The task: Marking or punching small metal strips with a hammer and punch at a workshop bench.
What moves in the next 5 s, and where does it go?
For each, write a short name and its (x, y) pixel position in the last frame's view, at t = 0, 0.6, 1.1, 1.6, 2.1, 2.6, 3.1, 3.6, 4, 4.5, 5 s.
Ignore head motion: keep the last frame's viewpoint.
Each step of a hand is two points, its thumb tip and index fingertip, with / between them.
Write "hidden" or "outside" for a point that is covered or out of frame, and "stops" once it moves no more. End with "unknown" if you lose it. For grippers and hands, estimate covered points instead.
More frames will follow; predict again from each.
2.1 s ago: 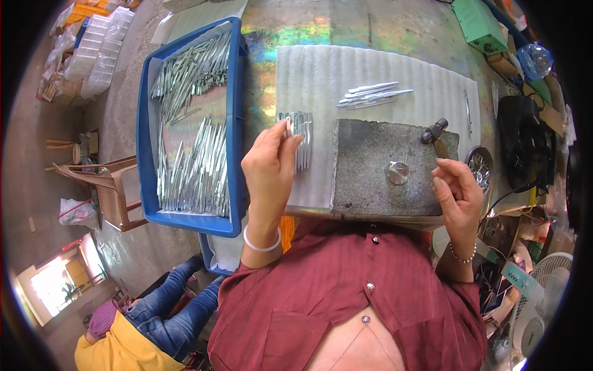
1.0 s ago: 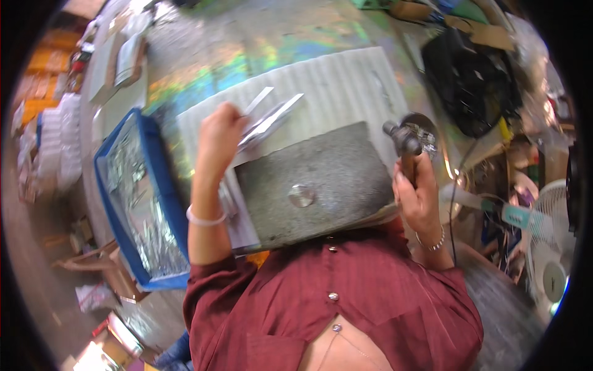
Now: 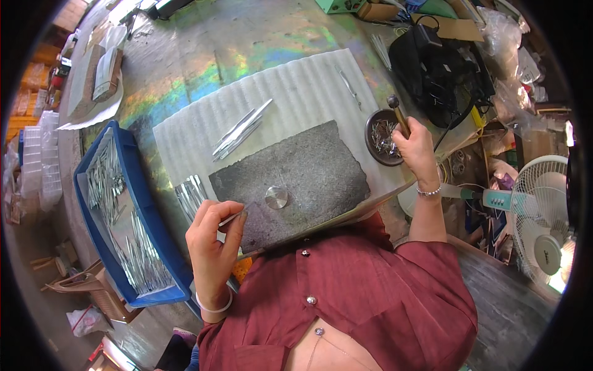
ball-peen hammer with wooden handle: (399, 115) (410, 109) (301, 178) (293, 176) (294, 177) (294, 178) (294, 180) (303, 174) (305, 177) (263, 259) (295, 234)
slim silver metal strip: (231, 218) (223, 208) (244, 205) (242, 206) (242, 212) (224, 207) (240, 206) (248, 210) (292, 220) (282, 216) (288, 205)
left hand: (240, 216)/(237, 208) (245, 218)/(243, 208) (254, 212)/(268, 203) (254, 213)/(264, 204) (265, 216)/(269, 209) (234, 208)/(241, 203) (265, 205)/(267, 202) (272, 204)/(271, 203) (280, 213)/(283, 204) (292, 214)/(281, 206) (277, 209)/(280, 201)
right hand: (397, 131)/(401, 132) (397, 125)/(396, 125) (303, 214)/(299, 203) (290, 221)/(289, 209) (290, 215)/(290, 204) (298, 204)/(293, 182) (298, 201)/(297, 179) (303, 197)/(304, 183) (309, 210)/(300, 183) (294, 236)/(277, 233) (341, 241)/(331, 209)

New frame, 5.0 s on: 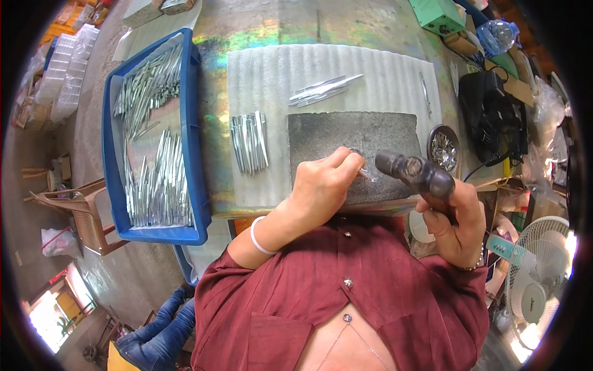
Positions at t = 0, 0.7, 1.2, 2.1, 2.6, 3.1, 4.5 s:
ball-peen hammer with wooden handle: (426, 182) (404, 197) (493, 271) (403, 140) (391, 142) stops
slim silver metal strip: (362, 172) (360, 173) (366, 175) (304, 131) (318, 131) (327, 142) (377, 171)
slim silver reference strip: (425, 95) (425, 95) (425, 95) (425, 95) (425, 95) (445, 86) (390, 165)
left hand: (349, 172)/(359, 164) (346, 172)/(358, 165) (345, 172)/(361, 166) (318, 137)/(333, 140) (346, 153)/(340, 128) (334, 158)/(339, 139) (371, 188)/(370, 175)
right hand: (424, 213)/(433, 179) (421, 226)/(426, 193) (440, 246)/(441, 214) (413, 167)/(414, 136) (428, 127)/(432, 108) (447, 95)/(448, 87) (378, 174)/(386, 166)

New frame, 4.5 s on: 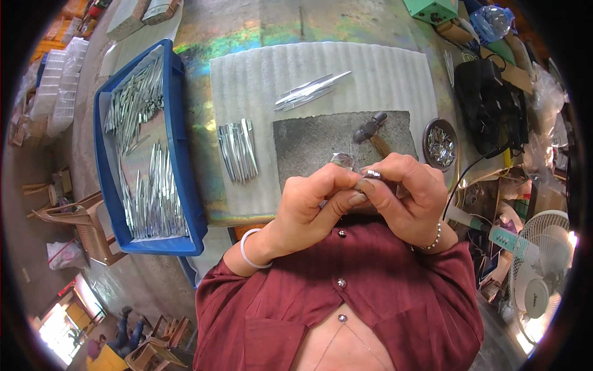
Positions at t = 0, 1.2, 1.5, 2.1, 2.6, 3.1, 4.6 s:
slim silver metal strip: (363, 178) (359, 219) (361, 225) (362, 219) (366, 207) (307, 160) (330, 205)
slim silver reference strip: (374, 174) (347, 228) (354, 232) (359, 224) (368, 207) (421, 91) (403, 86)
left hand: (358, 195)/(356, 183) (369, 190)/(362, 200) (375, 195)/(367, 205) (377, 190)/(368, 201) (381, 183)/(370, 191) (305, 156)/(300, 145) unknown
right hand: (364, 183)/(372, 173) (373, 163)/(380, 180) (379, 170)/(383, 185) (381, 167)/(386, 185) (390, 157)/(391, 170) (419, 69)/(422, 70) (327, 184)/(329, 188)

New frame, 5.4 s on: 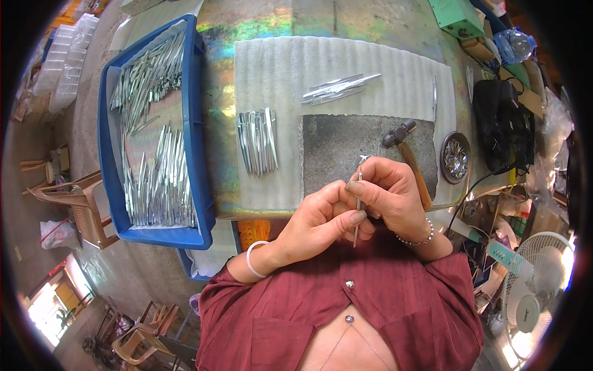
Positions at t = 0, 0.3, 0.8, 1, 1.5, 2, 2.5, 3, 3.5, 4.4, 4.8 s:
ball-peen hammer with wooden handle: (407, 152) (407, 152) (407, 152) (407, 152) (407, 152) (407, 152) (407, 152) (407, 152) (407, 153) (472, 159) (461, 146)
slim silver metal strip: (358, 208) (356, 208) (352, 208) (352, 209) (353, 213) (349, 212) (278, 189) (265, 119) hidden hidden hidden
slim silver metal strip: hidden hidden hidden hidden hidden hidden hidden hidden (329, 84) (315, 127) (329, 169)
left hand: (359, 212)/(360, 209) (358, 211)/(361, 207) (355, 211)/(358, 207) (354, 215)/(355, 210) (355, 221)/(357, 212) (351, 218)/(351, 212) (253, 173)/(269, 164) (266, 121)/(257, 112) (317, 89)/(315, 82) (300, 127)/(296, 120) (323, 179)/(326, 174)
right hand: (356, 185)/(356, 189) (353, 184)/(355, 189) (349, 184)/(351, 189) (349, 188)/(350, 193) (350, 191)/(346, 194) (351, 184)/(346, 188) (337, 228)/(325, 200) (394, 198)/(394, 183) (411, 177)/(419, 150) (464, 168)/(469, 168) (457, 157)/(460, 160)

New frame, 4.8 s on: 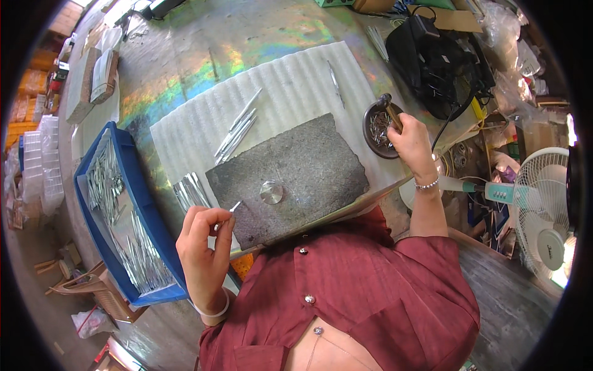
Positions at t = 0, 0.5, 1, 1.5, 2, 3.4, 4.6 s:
ball-peen hammer with wooden handle: (392, 113) (401, 109) (372, 125) (283, 167) (279, 170) (308, 170) (272, 244)
slim silver metal strip: (229, 212) (222, 219) (222, 216) (241, 205) (246, 203) (241, 200) (281, 214)
left hand: (229, 221)/(224, 218) (240, 209)/(240, 202) (249, 217)/(250, 209) (249, 208)/(258, 202) (250, 203)/(262, 199) (267, 199)/(267, 197) (285, 210)/(283, 201)
right hand: (393, 127)/(400, 127) (396, 122)/(399, 121) (356, 154)/(357, 147) (282, 203)/(286, 195) (275, 201)/(279, 194) (306, 191)/(305, 174) (285, 238)/(274, 224)

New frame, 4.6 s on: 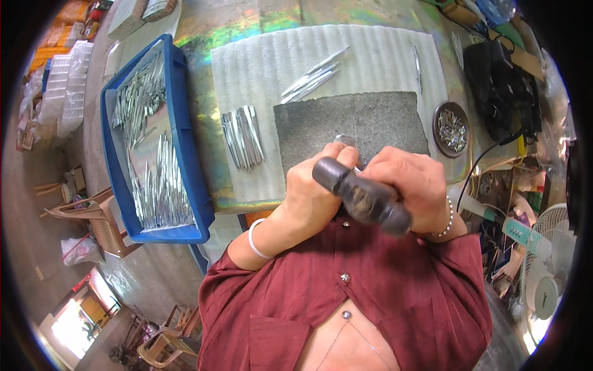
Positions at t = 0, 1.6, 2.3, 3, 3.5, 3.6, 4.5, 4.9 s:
ball-peen hammer with wooden handle: (369, 195) (397, 196) (347, 172) (390, 196) (406, 217) outside (372, 123) (372, 123)
slim silver metal strip: (357, 171) (358, 169) (356, 166) (355, 162) (356, 162) (358, 163) (292, 124) (281, 123)
slim silver reference strip: (418, 69) (418, 69) (418, 69) (418, 69) (418, 69) (418, 69) (418, 69) (428, 62)
left hand: (351, 171)/(355, 159) (343, 163)/(350, 157) (350, 169)/(350, 160) (346, 162)/(348, 156) (347, 165)/(347, 159) (350, 162)/(350, 157) (306, 127)/(309, 100) (302, 128)/(316, 124)
right hand: (361, 196)/(365, 176) (416, 216)/(418, 183) (365, 193)/(362, 173) (418, 215)/(416, 180) (431, 222)/(435, 185) (454, 302)/(479, 265) (425, 74)/(430, 61) (434, 70)/(433, 56)

